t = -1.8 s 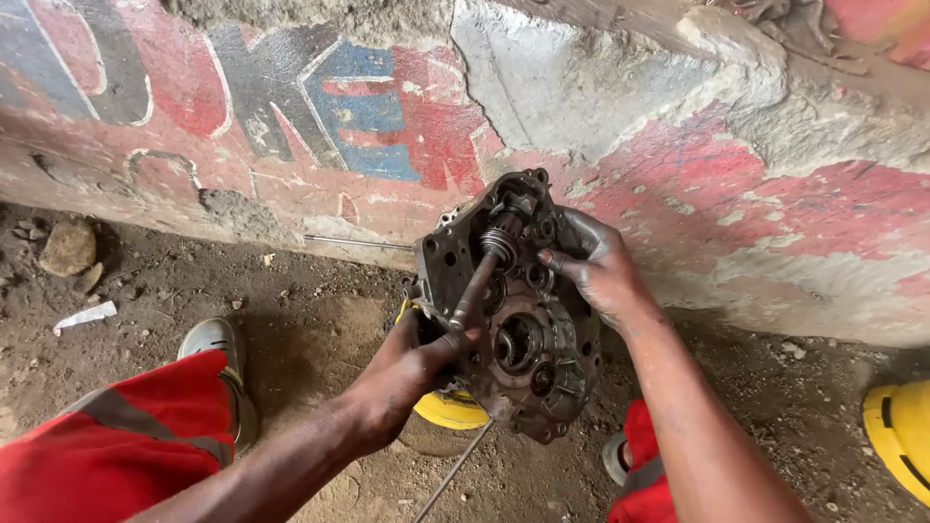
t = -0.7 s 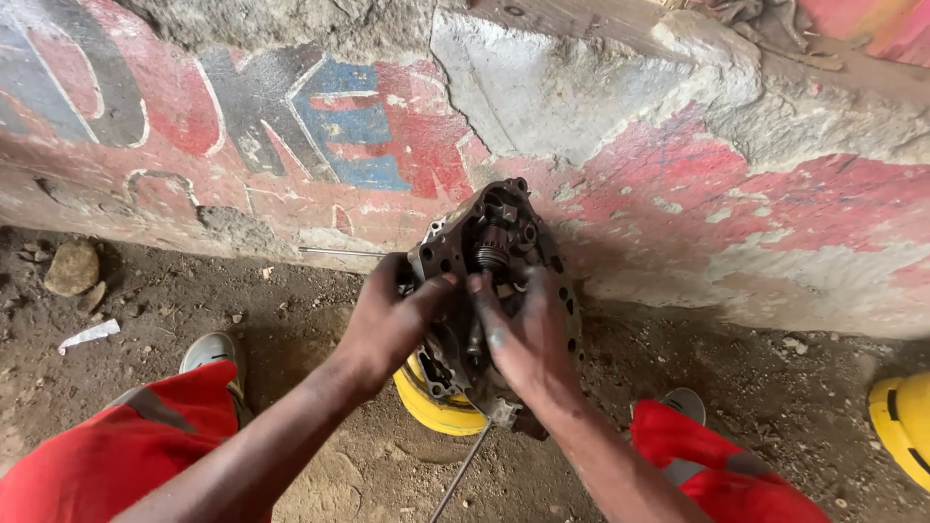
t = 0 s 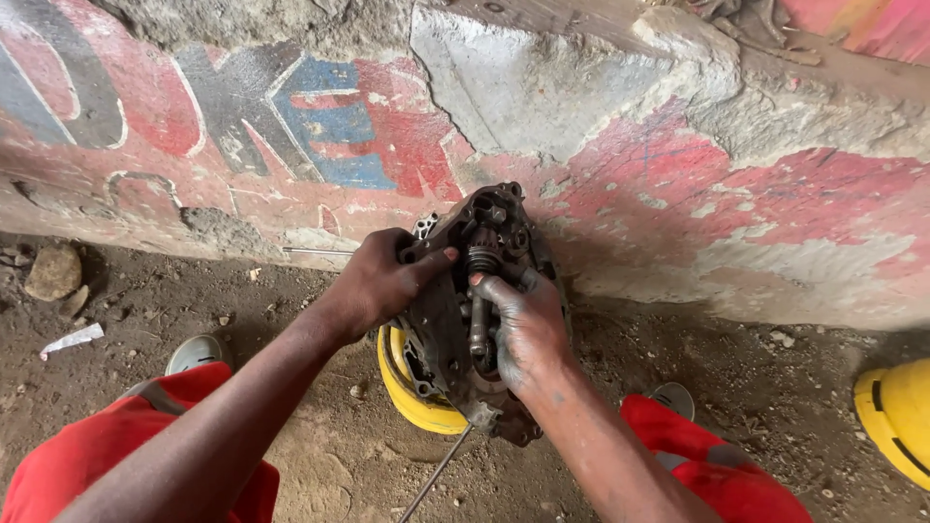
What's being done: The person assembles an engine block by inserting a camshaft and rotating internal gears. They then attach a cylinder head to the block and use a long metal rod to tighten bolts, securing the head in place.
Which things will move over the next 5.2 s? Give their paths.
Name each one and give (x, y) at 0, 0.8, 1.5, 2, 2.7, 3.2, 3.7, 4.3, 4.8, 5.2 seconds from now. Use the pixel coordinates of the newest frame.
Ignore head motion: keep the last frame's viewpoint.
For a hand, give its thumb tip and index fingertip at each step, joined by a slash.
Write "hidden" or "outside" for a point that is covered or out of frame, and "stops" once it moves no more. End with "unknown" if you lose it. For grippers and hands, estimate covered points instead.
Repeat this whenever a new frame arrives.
dark metal crankcase half: (477, 311) (483, 314) (486, 319) (486, 319) (486, 319) (486, 319) (484, 311) (486, 317) (476, 267) (464, 271)
steel shaft with gear and spring: (484, 264) (509, 266) (498, 263) (492, 262) (485, 254) (501, 225) (572, 219) (594, 236) (644, 208) (540, 260)
left hand: (461, 253)/(433, 265) (461, 255)/(433, 249) (463, 282)/(462, 216) (474, 254)/(478, 202) (471, 254)/(496, 204) (472, 245)/(502, 189) (475, 186)/(436, 185) (466, 253)/(462, 255) (427, 244)/(426, 210) (410, 266)/(401, 234)
right hand: (460, 269)/(474, 264) (494, 292)/(509, 255) (470, 289)/(489, 242) (472, 292)/(492, 233) (504, 277)/(553, 196) (490, 275)/(525, 209) (578, 243)/(588, 220) (596, 261)/(618, 237) (639, 241)/(665, 200) (561, 287)/(567, 228)

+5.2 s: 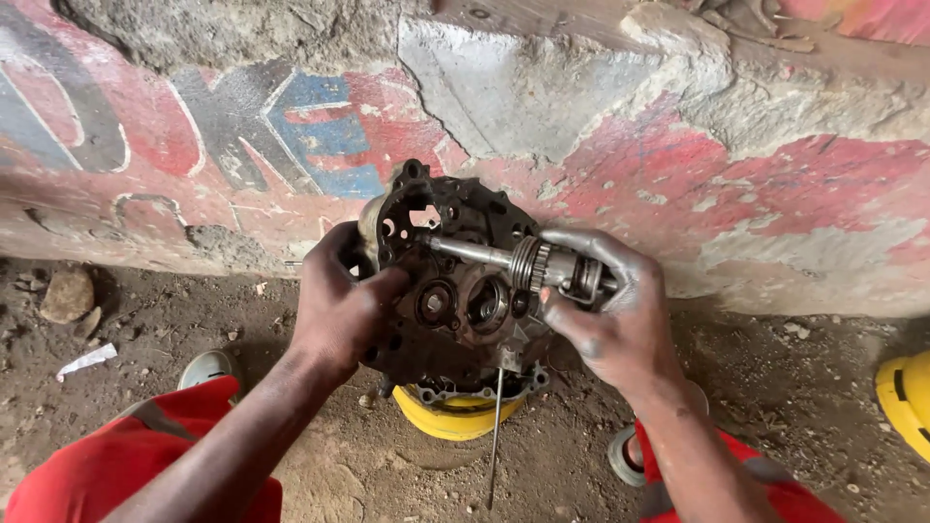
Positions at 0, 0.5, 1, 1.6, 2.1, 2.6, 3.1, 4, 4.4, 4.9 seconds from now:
dark metal crankcase half: (453, 279) (446, 292) (437, 297) (439, 298) (439, 300) (443, 293) (464, 292) (483, 243) (459, 231) (427, 199)
steel shaft with gear and spring: (526, 264) (488, 258) (458, 258) (429, 261) (441, 265) (447, 258) (446, 264) (392, 255) (356, 261) (292, 277)
left hand: (397, 276)/(388, 245) (407, 291)/(387, 236) (435, 300)/(406, 220) (421, 300)/(403, 235) (437, 301)/(412, 221) (450, 297)/(420, 216) (454, 313)/(420, 227) (431, 292)/(382, 193) (403, 283)/(345, 188) (324, 277)/(288, 225)
right hand: (548, 290)/(552, 231) (495, 296)/(512, 232) (453, 281)/(479, 226) (445, 305)/(437, 238) (434, 300)/(452, 237) (425, 286)/(454, 232) (506, 267)/(526, 242) (560, 226)/(587, 187) (547, 206)/(590, 161) (584, 200)/(645, 130)

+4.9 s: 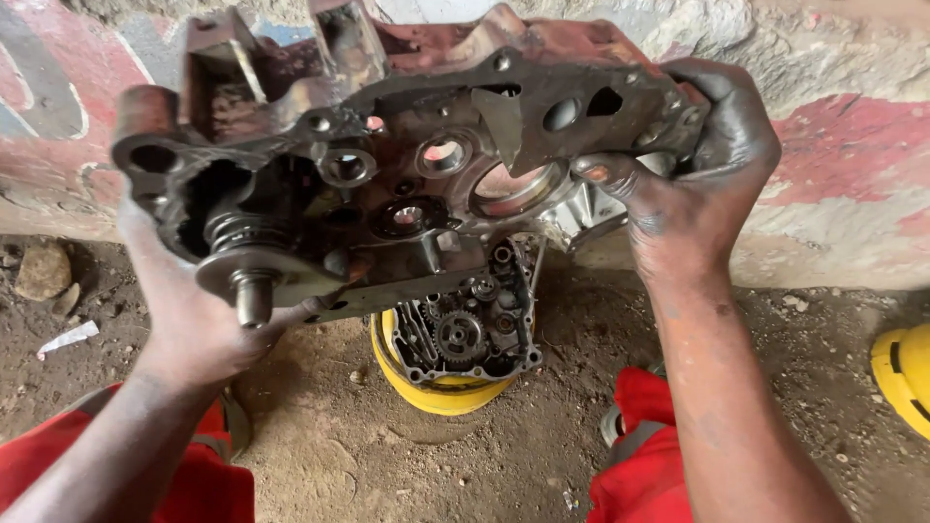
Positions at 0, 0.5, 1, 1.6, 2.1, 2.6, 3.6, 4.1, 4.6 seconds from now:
dark metal crankcase half: (407, 163) (427, 207) (447, 201) (425, 185) (426, 177) (412, 187) (414, 176) stops
steel shaft with gear and spring: (250, 254) (325, 255) (356, 257) (328, 257) (340, 250) (332, 271) (354, 249) (328, 263) (350, 250)
left hand: (286, 254)/(245, 194) (379, 268)/(292, 178) (401, 290)/(316, 162) (350, 259)/(295, 195) (354, 285)/(312, 153) (276, 227)/(304, 177) (282, 237)/(287, 204) (296, 242)/(291, 203) (305, 240)/(317, 177)
right hand: (590, 164)/(664, 80) (541, 178)/(583, 120) (528, 189)/(574, 116) (315, 306)/(351, 216) (290, 276)/(346, 215) (298, 301)/(336, 236) (321, 248)/(326, 244) (306, 321)/(340, 213) (307, 284)/(346, 209)

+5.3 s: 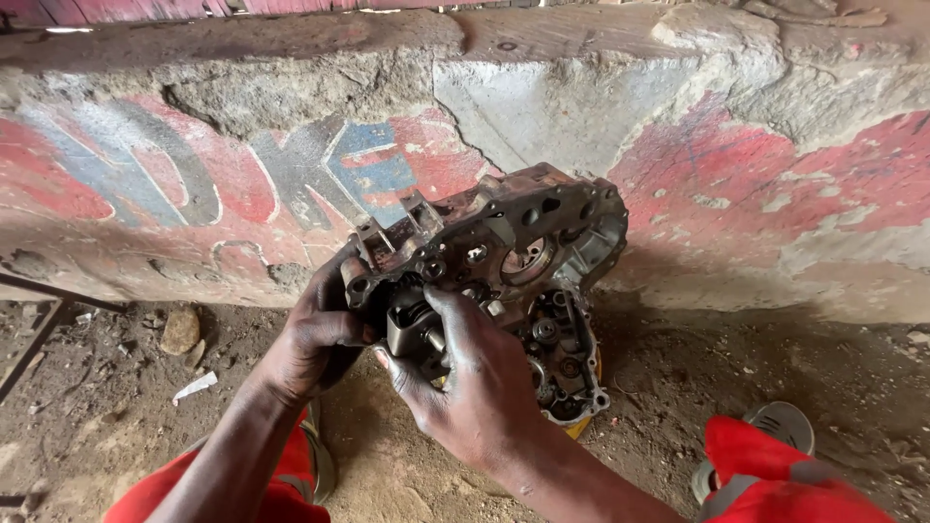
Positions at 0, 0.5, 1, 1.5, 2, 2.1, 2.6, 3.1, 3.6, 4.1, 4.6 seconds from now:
dark metal crankcase half: (491, 259) (478, 252) (480, 253) (480, 259) (471, 261) (465, 261) (469, 263) (474, 261) (478, 263) (478, 269) (473, 261)
steel shaft with gear and spring: (414, 325) (397, 318) (403, 315) (405, 315) (398, 316) (395, 318) (394, 319) (393, 317) (392, 325) (396, 330) (395, 322)
left hand: (368, 339)/(356, 305) (357, 328)/(354, 287) (361, 325)/(360, 279) (363, 333)/(372, 275) (362, 311)/(373, 271) (342, 292)/(384, 256) (355, 274)/(370, 277) (360, 276)/(369, 281) (364, 275)/(400, 249) (360, 279)/(405, 249) (361, 275)/(369, 282)
right hand: (384, 358)/(418, 297) (398, 364)/(414, 303) (394, 356)/(412, 287) (404, 355)/(412, 287) (380, 348)/(393, 294) (374, 350)/(393, 298) (388, 354)/(396, 291) (386, 353)/(399, 295) (364, 362)/(399, 299) (382, 366)/(402, 297) (375, 356)/(400, 298)

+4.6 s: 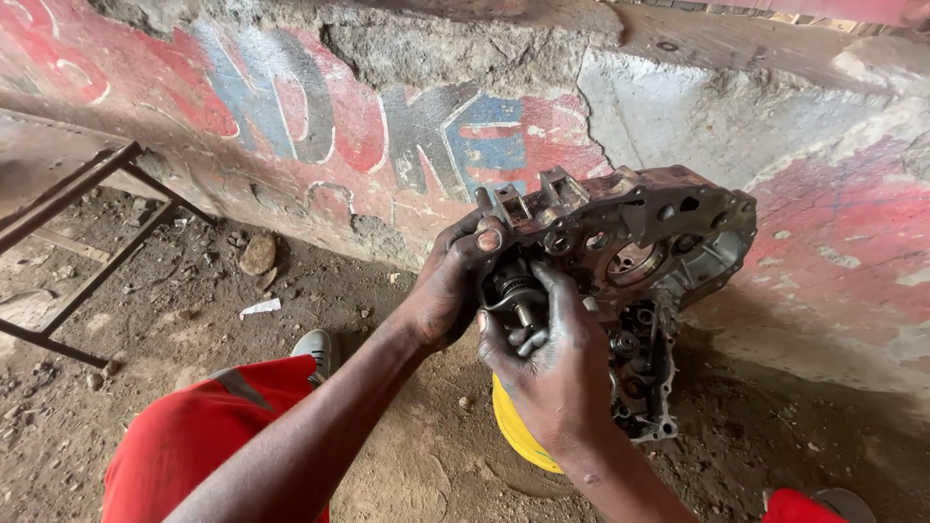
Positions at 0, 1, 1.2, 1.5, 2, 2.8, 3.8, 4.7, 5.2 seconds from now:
dark metal crankcase half: (613, 253) (597, 249) (593, 245) stops
left hand: (499, 240)/(498, 248) (493, 232)/(531, 207) (491, 226)/(535, 197) (485, 227)/(512, 221) (488, 225)/(526, 214) (523, 261)/(507, 242) (514, 233)/(512, 234) (511, 238)/(502, 233) (509, 244)/(504, 227)
right hand: (486, 320)/(523, 271) (491, 296)/(509, 270) (493, 290)/(501, 272) (492, 289)/(500, 262) (503, 287)/(513, 252) (520, 272)/(515, 253) (533, 294)/(499, 271) (545, 295)/(508, 268) (543, 300)/(509, 264)

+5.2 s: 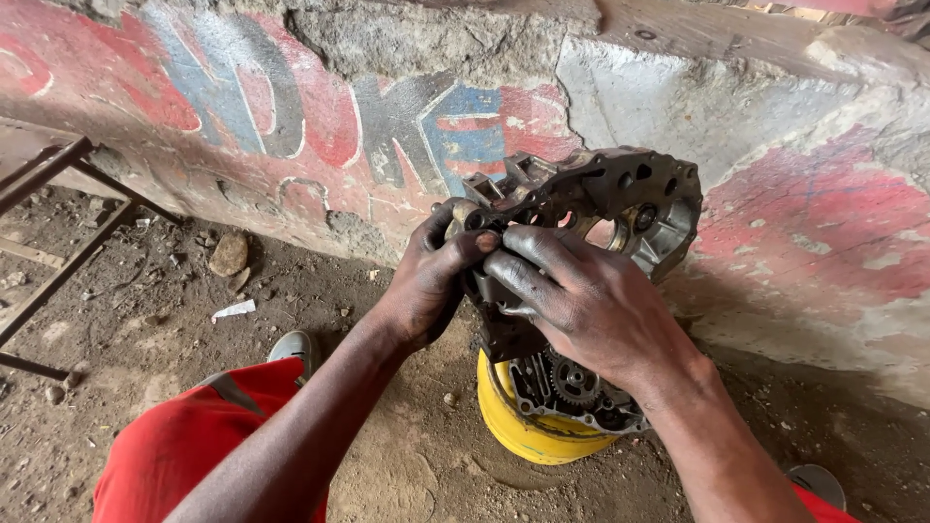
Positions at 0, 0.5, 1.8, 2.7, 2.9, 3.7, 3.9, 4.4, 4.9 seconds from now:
steel shaft with gear and spring: (491, 288) (489, 285) (500, 260) (508, 251) (510, 253) (497, 264) (495, 274) (499, 268) (508, 262)
left hand: (490, 239)/(484, 222) (487, 237)/(468, 233) (476, 204)/(472, 225) (487, 222)/(487, 220) (490, 222)/(488, 222) (485, 221)/(499, 217) (478, 215)/(498, 214) (464, 200)/(493, 221) (468, 203)/(490, 220)
right hand: (527, 296)/(491, 261) (535, 269)/(487, 259) (470, 282)/(527, 242) (475, 255)/(517, 283) (482, 263)/(525, 255) (521, 266)/(495, 237) (521, 271)/(497, 245) (502, 283)/(505, 249) (492, 282)/(519, 232)

